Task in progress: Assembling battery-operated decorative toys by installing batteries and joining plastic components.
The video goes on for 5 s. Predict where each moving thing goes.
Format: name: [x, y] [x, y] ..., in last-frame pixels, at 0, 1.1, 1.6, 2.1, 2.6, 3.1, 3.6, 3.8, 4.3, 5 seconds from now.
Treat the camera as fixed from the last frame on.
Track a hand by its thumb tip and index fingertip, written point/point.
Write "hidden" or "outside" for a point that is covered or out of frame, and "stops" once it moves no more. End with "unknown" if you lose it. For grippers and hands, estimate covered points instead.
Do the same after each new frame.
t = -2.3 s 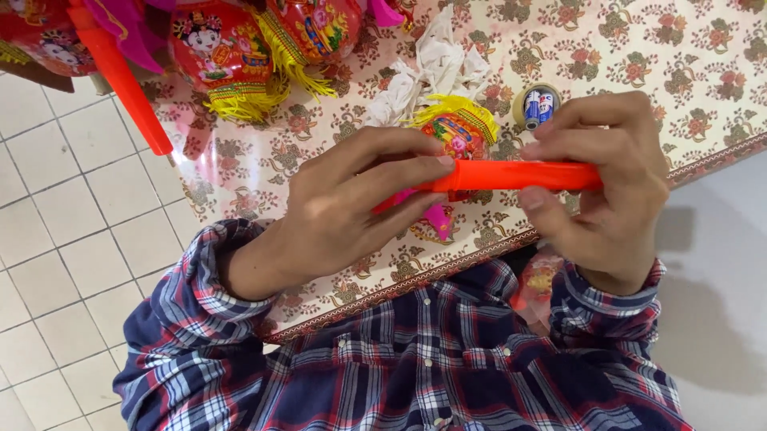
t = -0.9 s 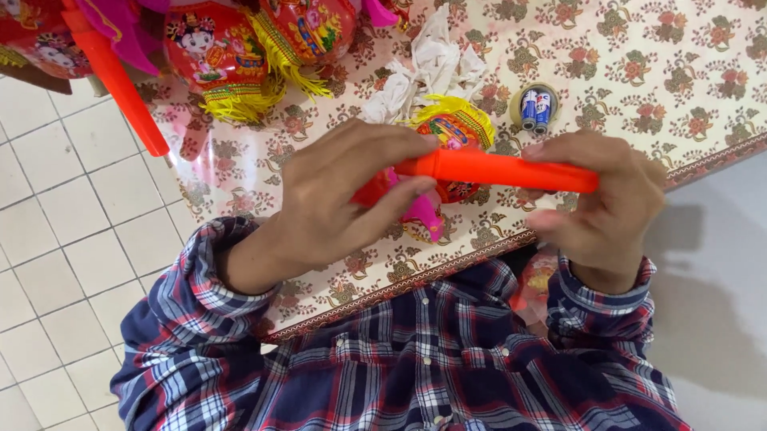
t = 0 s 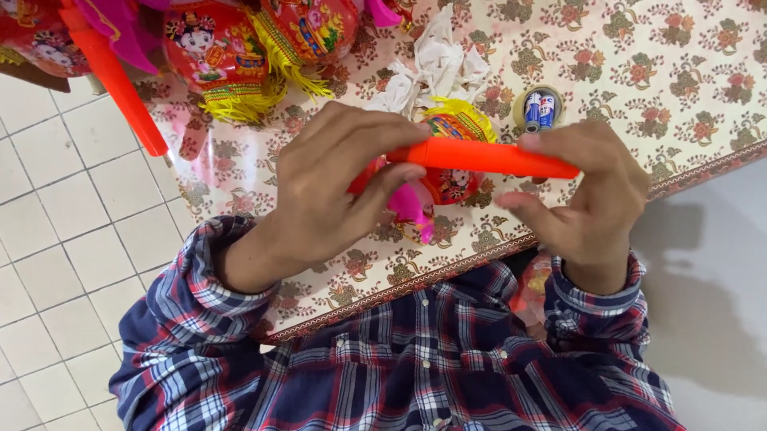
red toy lantern with orange handle: [451, 156] [432, 176] [415, 135] [311, 39] [368, 59] [376, 79] [380, 96] [382, 88] [386, 89] [413, 85]
crumpled white tissue: [431, 72] [431, 72] [428, 68] [424, 64] [569, 53] [405, 157] [439, 93] [427, 118] [467, 94] [503, 81]
left hand: [425, 169]/[422, 132] [339, 148]/[340, 98] [418, 194]/[352, 96] [258, 86]/outside [352, 120]/[310, 1] [379, 142]/[339, 25] [413, 150]/[340, 25] [386, 139]/[331, 11] [379, 145]/[330, 15] [370, 128]/[337, 14]
right hand: [499, 201]/[534, 146] [429, 215]/[429, 143] [433, 198]/[456, 90] [400, 118]/[399, 47] [602, 37]/outside [445, 147]/[364, 113] [467, 61]/[428, 3] [394, 152]/outside [472, 90]/outside [517, 105]/[531, 31]

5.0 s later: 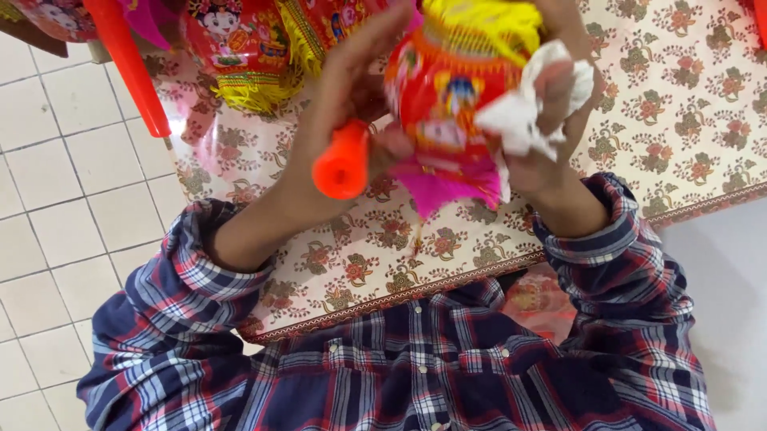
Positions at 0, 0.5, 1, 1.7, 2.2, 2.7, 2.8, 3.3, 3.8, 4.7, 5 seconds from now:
red toy lantern with orange handle: [449, 98] [431, 101] [421, 102] [424, 95] [435, 110] [418, 116] [416, 117] [429, 130] [439, 105] [430, 131] [410, 131]
crumpled white tissue: [537, 105] [500, 130] [515, 127] [500, 126] [495, 136] [499, 133] [514, 133] [519, 145] [530, 88] [509, 111] [507, 110]
left hand: [410, 140]/[392, 19] [408, 147]/[392, 38] [356, 119]/[378, 7] [405, 136]/[389, 24] [386, 116]/[391, 32] [353, 88]/[391, 55] [356, 93]/[393, 62] [361, 111]/[394, 75] [398, 122]/[398, 28] [401, 131]/[419, 62] [358, 100]/[385, 61]
right hand: [542, 130]/[569, 59] [505, 86]/outside [499, 119]/outside [466, 113]/[463, 2] [438, 175]/[455, 8] [468, 173]/[451, 11] [493, 144]/[449, 13] [469, 185]/[441, 36] [524, 52]/[479, 16] [483, 122]/[472, 93] [477, 118]/[483, 63]

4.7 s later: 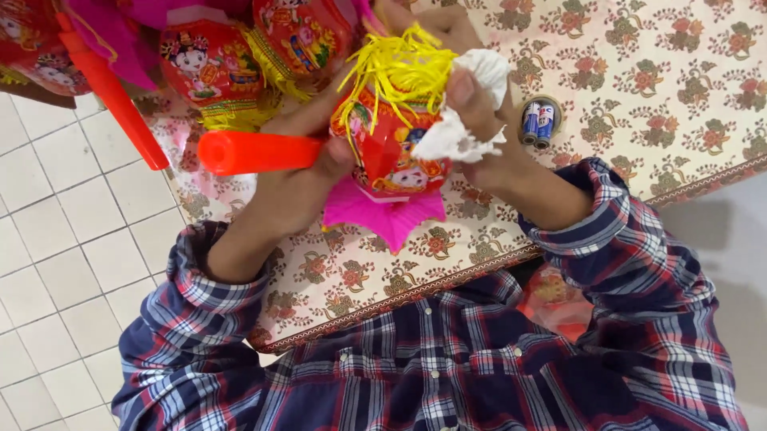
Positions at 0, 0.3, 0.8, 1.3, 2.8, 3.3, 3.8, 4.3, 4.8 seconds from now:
red toy lantern with orange handle: [391, 138] [375, 139] [379, 110] [349, 101] [349, 132] [356, 118] [383, 74] [461, 29] [411, 6]
crumpled white tissue: [467, 108] [466, 106] [465, 72] [451, 126] [473, 107] [462, 117] [424, 138] [388, 158] [388, 158]
left hand: [343, 144]/[371, 72] [309, 118]/[343, 75] [353, 137]/[335, 40] [266, 95]/[291, 126] [289, 151]/[291, 45] [369, 198]/[295, 57] [437, 157]/[433, 167] [353, 35]/outside [397, 76]/outside
right hand: [446, 121]/[435, 94] [443, 117]/[439, 62] [439, 50]/[435, 74] [402, 147]/[389, 59] [437, 106]/[415, 99] [426, 140]/[435, 109] [439, 102]/[412, 7] [513, 80]/outside [450, 79]/outside

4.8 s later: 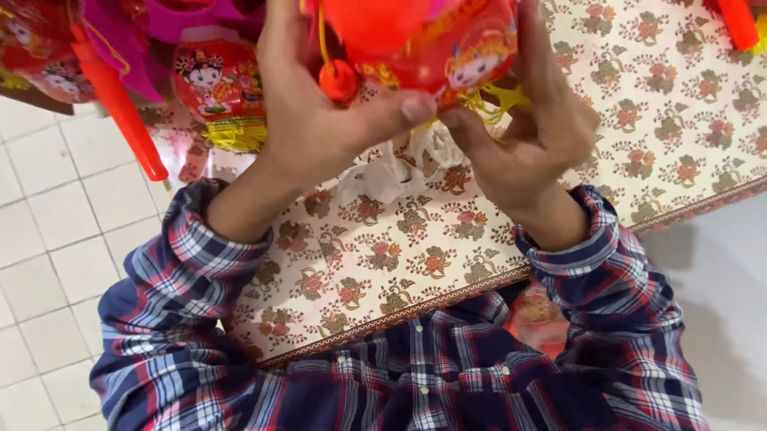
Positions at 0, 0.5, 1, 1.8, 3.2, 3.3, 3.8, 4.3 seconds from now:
red toy lantern with orange handle: [431, 42] [359, 43] [345, 52] [355, 47] [323, 56] [339, 66] [337, 62] [398, 107]
left hand: [415, 104]/outside [345, 97]/[286, 2] [331, 102]/[276, 13] [350, 92]/[302, 6] [282, 97]/[273, 7] [306, 119]/[288, 12] [306, 111]/[269, 18] [371, 177]/[356, 51]
right hand: [461, 108]/[527, 36] [434, 134]/[418, 131] [397, 132]/[389, 148] [381, 157]/[384, 147] [385, 149]/[382, 140] [397, 135]/[410, 85] [392, 141]/[406, 154] [410, 176]/[411, 107]

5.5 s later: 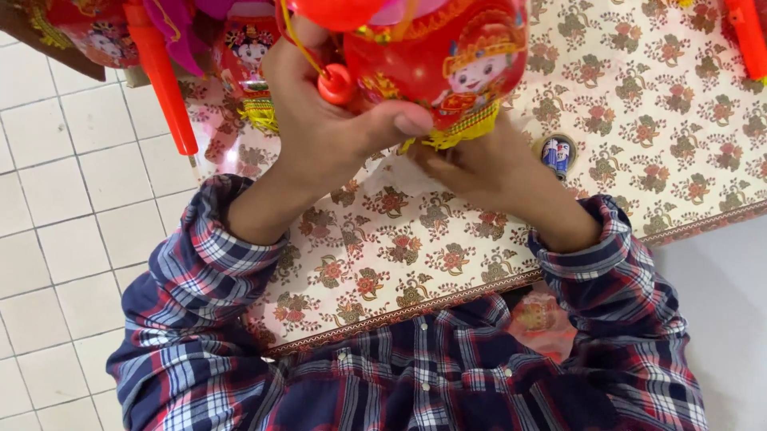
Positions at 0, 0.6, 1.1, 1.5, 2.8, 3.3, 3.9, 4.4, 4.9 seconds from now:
red toy lantern with orange handle: [434, 60] [479, 80] [490, 76] [622, 125] outside outside stops
red toy lantern with orange handle: hidden hidden hidden [361, 34] [361, 34] [361, 34] [363, 30] [385, 79] [380, 101]
left hand: [417, 123]/[378, 12] [446, 110]/outside [403, 107]/[404, 23] [506, 70]/[493, 79] [697, 5]/[696, 2] [700, 64]/[698, 73] [397, 85]/[378, 35] [409, 133]/[390, 25] [373, 149]/[384, 42]
right hand: [416, 145]/[420, 136] [538, 91]/[542, 3] [526, 108]/[565, 26] [584, 149]/[683, 90] [686, 39]/outside [695, 68]/[708, 68] [428, 119]/[434, 107] [504, 64]/[494, 60] [431, 138]/[478, 41]

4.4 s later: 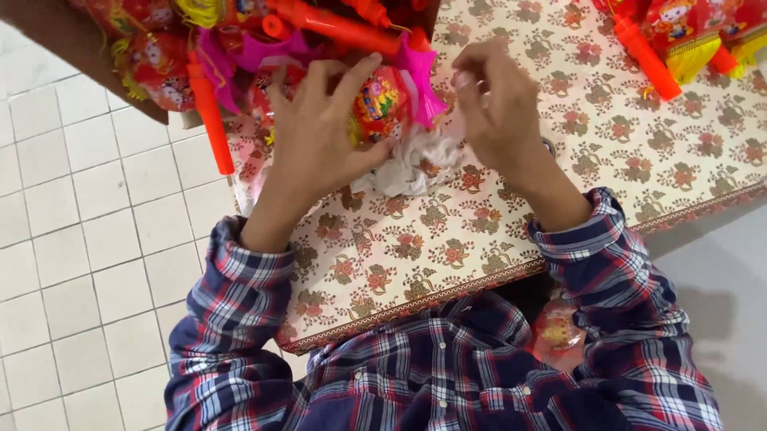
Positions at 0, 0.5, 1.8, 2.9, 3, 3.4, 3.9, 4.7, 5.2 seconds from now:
red toy lantern with orange handle: [378, 102] [371, 114] [362, 113] [354, 118] stops
left hand: [395, 137]/[371, 56] [351, 129]/[360, 61] [379, 142]/[344, 74] [479, 162]/[468, 142] [478, 154]/[468, 142] [479, 160]/[467, 147] [478, 156]/[467, 154] stops
right hand: [463, 75]/[455, 73] [414, 139]/[432, 57] [527, 157]/[526, 141] [500, 169]/[497, 156] [496, 174]/[497, 154] [514, 178]/[510, 150] [511, 182]/[500, 156] [495, 180]/[509, 165] [493, 182]/[499, 162]

